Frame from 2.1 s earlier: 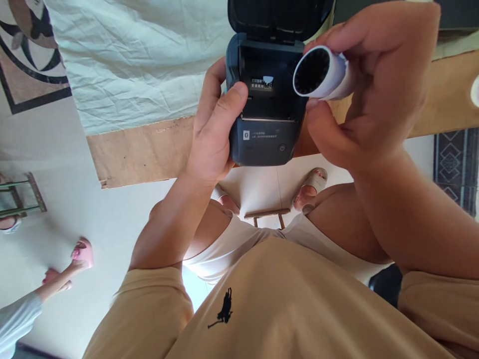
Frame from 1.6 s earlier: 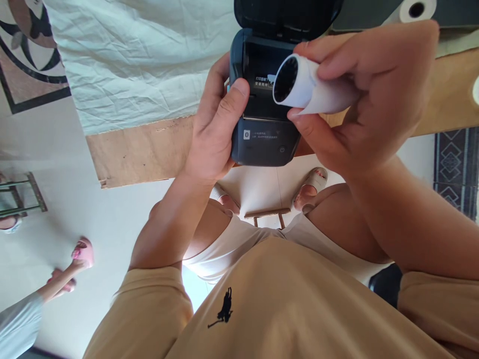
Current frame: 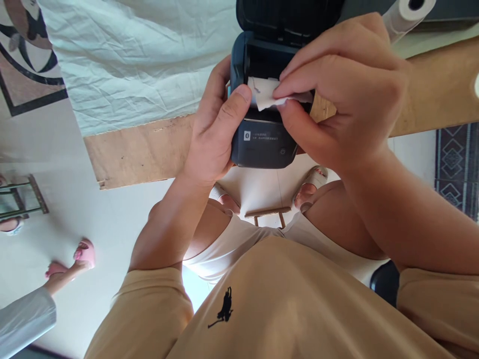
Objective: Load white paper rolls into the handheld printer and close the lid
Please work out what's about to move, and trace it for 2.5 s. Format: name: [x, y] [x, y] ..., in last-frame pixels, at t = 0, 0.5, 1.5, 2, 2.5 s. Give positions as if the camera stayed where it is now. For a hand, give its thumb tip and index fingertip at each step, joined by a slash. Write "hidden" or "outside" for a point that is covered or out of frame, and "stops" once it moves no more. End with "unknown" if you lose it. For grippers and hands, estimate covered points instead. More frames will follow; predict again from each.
thin white paper roll with wide black core: [272, 94] [268, 103] [271, 112] [272, 141] [268, 143]
left hand: [243, 90]/[251, 58] [257, 104]/[251, 42] [261, 138]/[246, 38] [242, 107]/outside [255, 132]/[251, 50]
right hand: [290, 112]/[278, 99] [275, 144]/[264, 133] [313, 97]/outside [300, 97]/[301, 29] [288, 111]/[311, 10]

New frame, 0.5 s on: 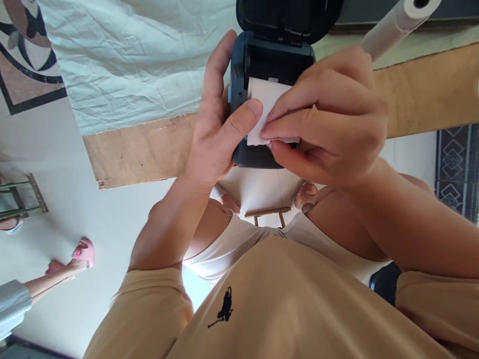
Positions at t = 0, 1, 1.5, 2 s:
thin white paper roll with wide black core: [269, 103] [273, 112] [273, 141] [269, 143]
left hand: [259, 104]/[252, 40] [263, 138]/[248, 37] [244, 107]/outside [257, 132]/[253, 49]
right hand: [277, 144]/[265, 134] [315, 97]/outside [303, 97]/[304, 28] [290, 111]/[314, 8]

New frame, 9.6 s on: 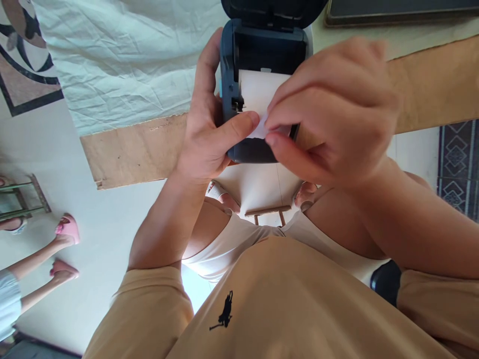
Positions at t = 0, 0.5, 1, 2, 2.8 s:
thick white paper roll with narrow core: [262, 98] [269, 117] [267, 136] [266, 126] [261, 131]
left hand: [262, 117]/[247, 33] [262, 117]/[248, 42] [249, 84]/[259, 82] [210, 59]/[275, 54] unknown
right hand: [278, 145]/[272, 122] [408, 2]/outside [290, 108]/[305, 25] [291, 100]/[295, 20] [282, 113]/[289, 24]

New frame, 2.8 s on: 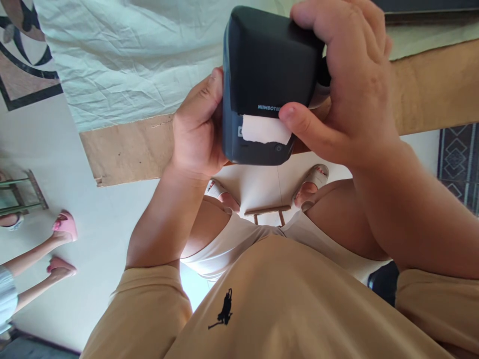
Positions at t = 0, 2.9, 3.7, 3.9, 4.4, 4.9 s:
black handheld label printer: [268, 86] [273, 97] stops
thin white paper roll with wide black core: [323, 78] [323, 78] [323, 78] [337, 87] [339, 78] [337, 83]
thick white paper roll with narrow core: [266, 130] hidden hidden [405, 16] stops

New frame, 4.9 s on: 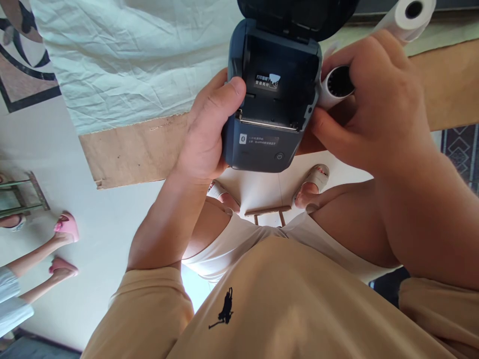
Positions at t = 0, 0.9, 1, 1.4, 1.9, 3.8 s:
thin white paper roll with wide black core: [336, 87] [336, 82] [334, 82] [313, 87] [281, 96] [262, 145]
left hand: [236, 69]/[262, 89] [239, 71]/[255, 97] [245, 74]/[256, 97] unknown
right hand: [323, 115]/[320, 80] [333, 115]/[329, 55] [331, 116]/[325, 60] unknown

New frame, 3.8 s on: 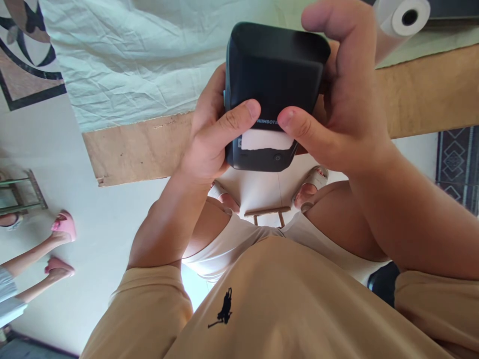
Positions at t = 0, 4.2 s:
thin white paper roll with wide black core: [267, 140] [277, 104]
left hand: [259, 106]/[260, 79] [247, 76]/[259, 97]
right hand: [287, 126]/[302, 28] [341, 89]/[318, 77]

